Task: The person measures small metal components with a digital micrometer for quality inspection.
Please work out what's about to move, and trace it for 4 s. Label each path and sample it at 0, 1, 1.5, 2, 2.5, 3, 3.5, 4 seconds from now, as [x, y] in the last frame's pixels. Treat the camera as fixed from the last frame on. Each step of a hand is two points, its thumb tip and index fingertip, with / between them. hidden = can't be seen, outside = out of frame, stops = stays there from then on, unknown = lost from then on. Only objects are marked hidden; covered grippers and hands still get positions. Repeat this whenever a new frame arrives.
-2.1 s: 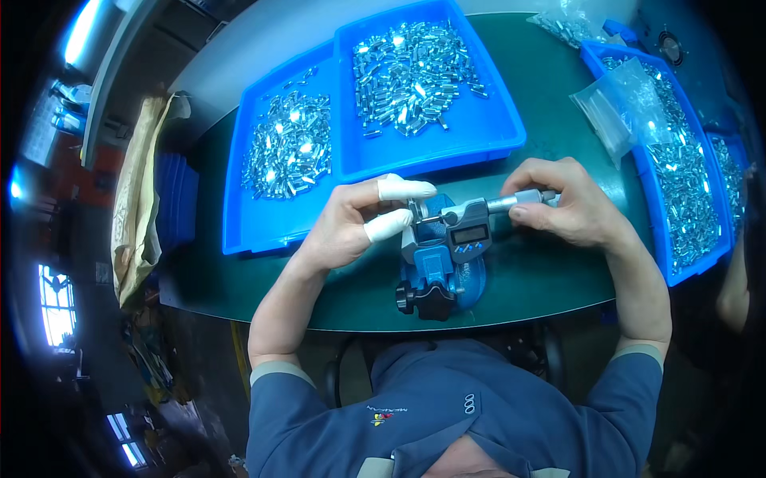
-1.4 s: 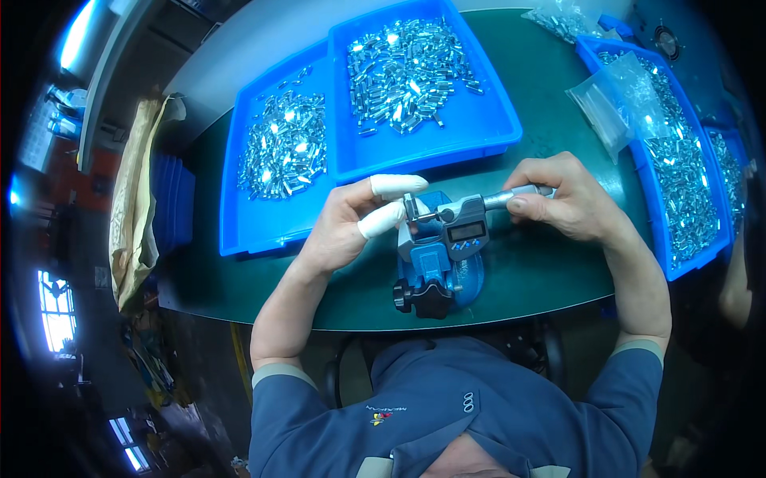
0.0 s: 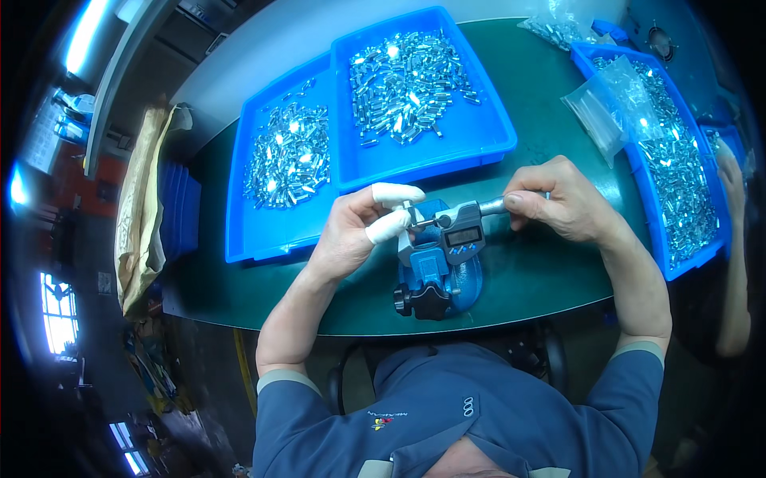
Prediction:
small silver metal pin: hidden hidden hidden [390, 161] [407, 213] stops
left hand: [406, 213]/[416, 195] [293, 155]/[287, 133] [391, 143]/[388, 130] [387, 162]/[391, 142] [398, 214]/[403, 195] stops
right hand: [509, 200]/[511, 210] [504, 213]/[505, 204] stops

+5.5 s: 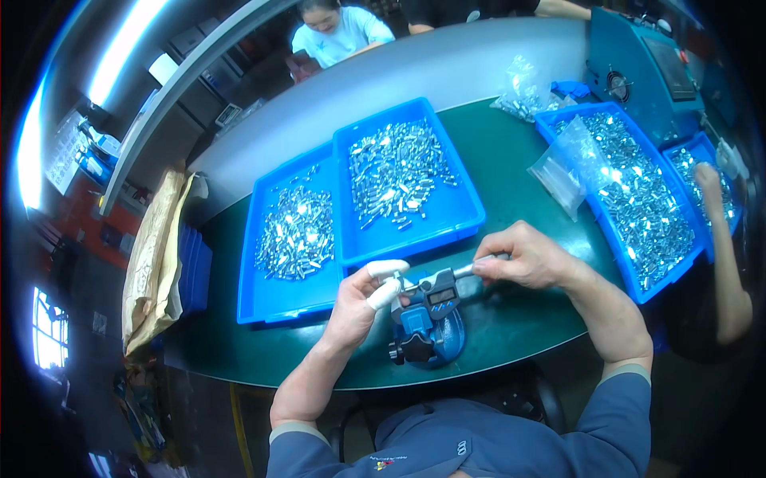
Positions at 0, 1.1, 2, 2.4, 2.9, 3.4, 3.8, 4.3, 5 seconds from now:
left hand: [399, 284]/[403, 265] [406, 284]/[411, 266] [404, 285]/[410, 268] [405, 281]/[410, 263] [402, 285]/[408, 268] [397, 276]/[408, 263] [398, 280]/[403, 259] [389, 275]/[392, 254] [366, 226]/[364, 216]

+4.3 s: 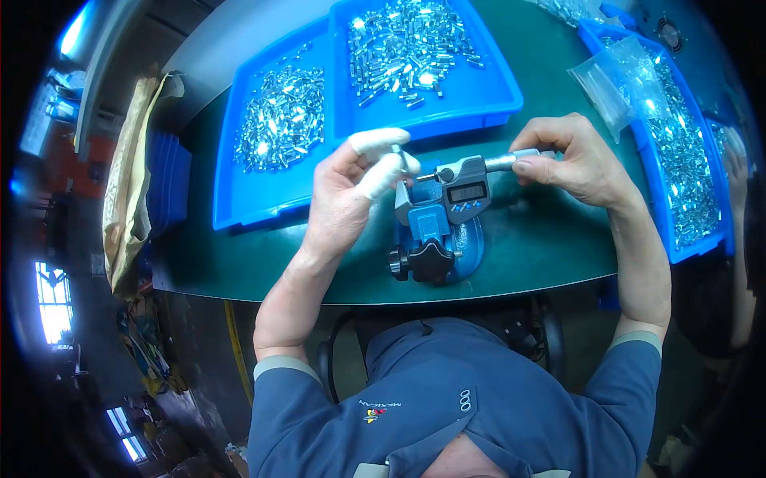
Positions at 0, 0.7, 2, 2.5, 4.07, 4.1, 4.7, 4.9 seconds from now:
small silver metal pin: hidden hidden [405, 168] [407, 166] [410, 167] [410, 168] [388, 151] hidden
left hand: [394, 160]/[398, 134] [364, 105]/[363, 94] [402, 176]/[407, 149] [401, 170]/[408, 146] [402, 167]/[411, 150] [402, 167]/[411, 150] [381, 148]/[388, 131] [286, 112]/[281, 95]
right hand: [517, 166]/[518, 165] [514, 171]/[514, 168] [515, 166]/[515, 160] [515, 150]/[523, 170] [516, 152]/[524, 172] [516, 153]/[524, 172] [517, 172]/[518, 166] [515, 169]/[515, 165]

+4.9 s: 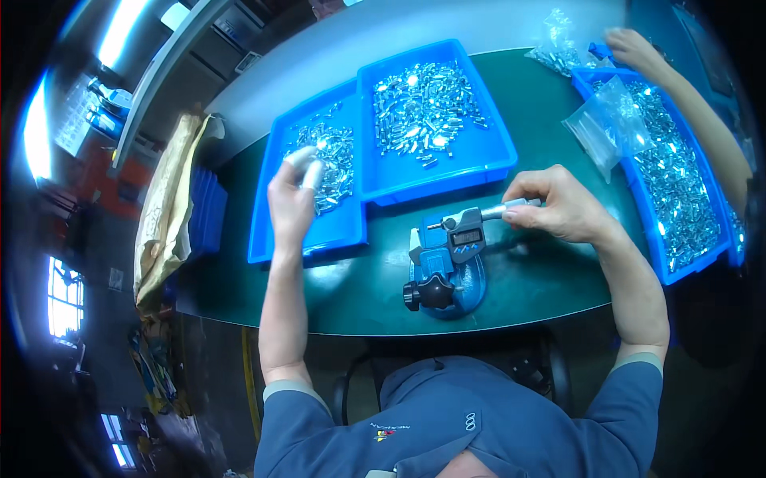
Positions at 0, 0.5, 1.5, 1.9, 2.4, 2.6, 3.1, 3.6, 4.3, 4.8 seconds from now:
small silver metal pin: hidden hidden [392, 206] [390, 208] [386, 218] [374, 218] [367, 233] [374, 240] [413, 213] [423, 213]
left hand: [321, 166]/[317, 151] [410, 135]/[407, 121] [391, 213]/[390, 194] [391, 219]/[386, 200] [389, 227]/[382, 208] [381, 229]/[369, 208] [379, 240]/[363, 222] [379, 247]/[370, 226] [416, 219]/[416, 202] [423, 215]/[424, 200]
right hand: [508, 215]/[510, 212] [508, 216]/[507, 209] [547, 128]/[534, 152] [554, 117]/[541, 142] [547, 130]/[540, 150] [547, 143]/[541, 159] [544, 153]/[541, 164] [548, 150]/[542, 161] [534, 125]/[535, 143] [536, 128]/[538, 147]

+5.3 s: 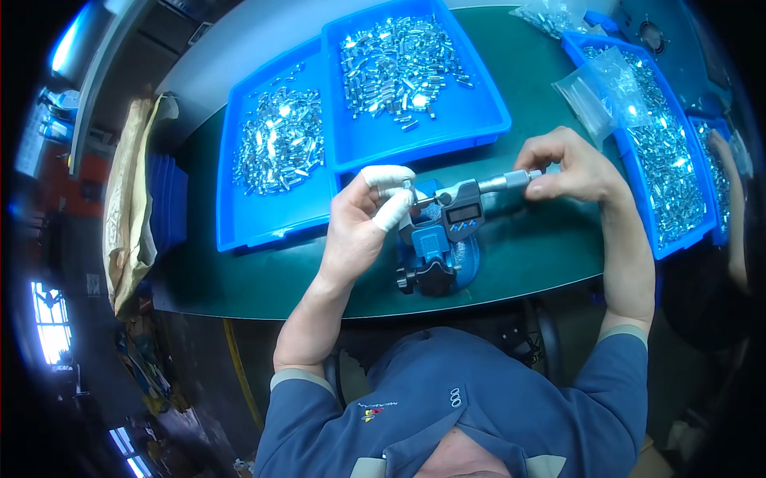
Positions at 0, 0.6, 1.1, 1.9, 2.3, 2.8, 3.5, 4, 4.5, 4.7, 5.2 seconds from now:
left hand: [408, 197]/[408, 174] [403, 197]/[408, 175] [401, 191]/[407, 173] [337, 123]/[330, 103] [373, 120]/[374, 99] [404, 195]/[403, 171] [399, 199]/[403, 176] [399, 198]/[404, 176] [399, 195]/[403, 173] [398, 195]/[402, 173] [291, 144]/[284, 130]
right hand: [528, 189]/[522, 179] [517, 185]/[518, 186] [515, 182]/[518, 185] [512, 190]/[511, 181] [509, 191]/[506, 182] [505, 199]/[506, 189] [509, 188]/[506, 185] [510, 186]/[508, 186] [504, 189]/[506, 191] [505, 194]/[505, 188] [507, 188]/[505, 180]

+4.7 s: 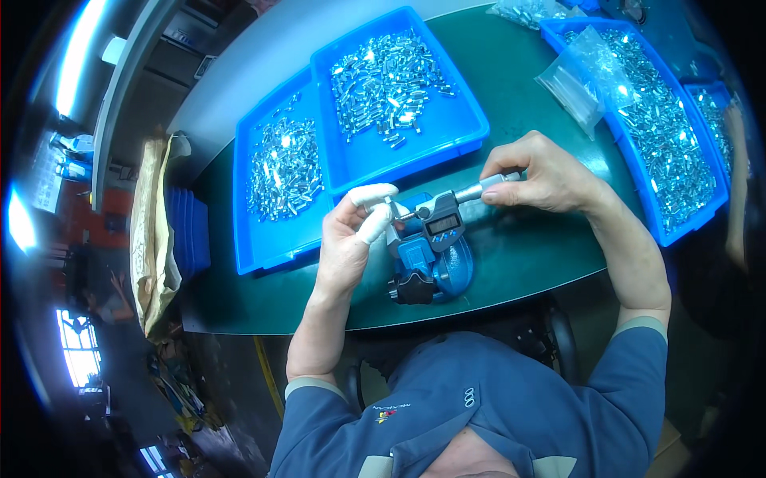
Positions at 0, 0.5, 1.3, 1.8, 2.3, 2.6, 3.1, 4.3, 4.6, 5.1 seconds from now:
small silver metal pin: hidden hidden hidden [388, 177] [401, 206] stops
left hand: [388, 209]/[391, 188] [292, 171]/[284, 159] [364, 126]/[367, 121] [382, 182]/[384, 158] [395, 210]/[401, 189] [397, 213]/[399, 192] [392, 207]/[399, 190] [395, 209]/[399, 188] [394, 208]/[400, 187] [397, 210]/[403, 193]
right hand: [487, 197]/[491, 190] [490, 191]/[492, 183] [498, 186]/[502, 180] [498, 193]/[498, 182] [493, 197]/[497, 187] [495, 200]/[499, 189] [493, 197]/[494, 185] [487, 184]/[491, 190] stops

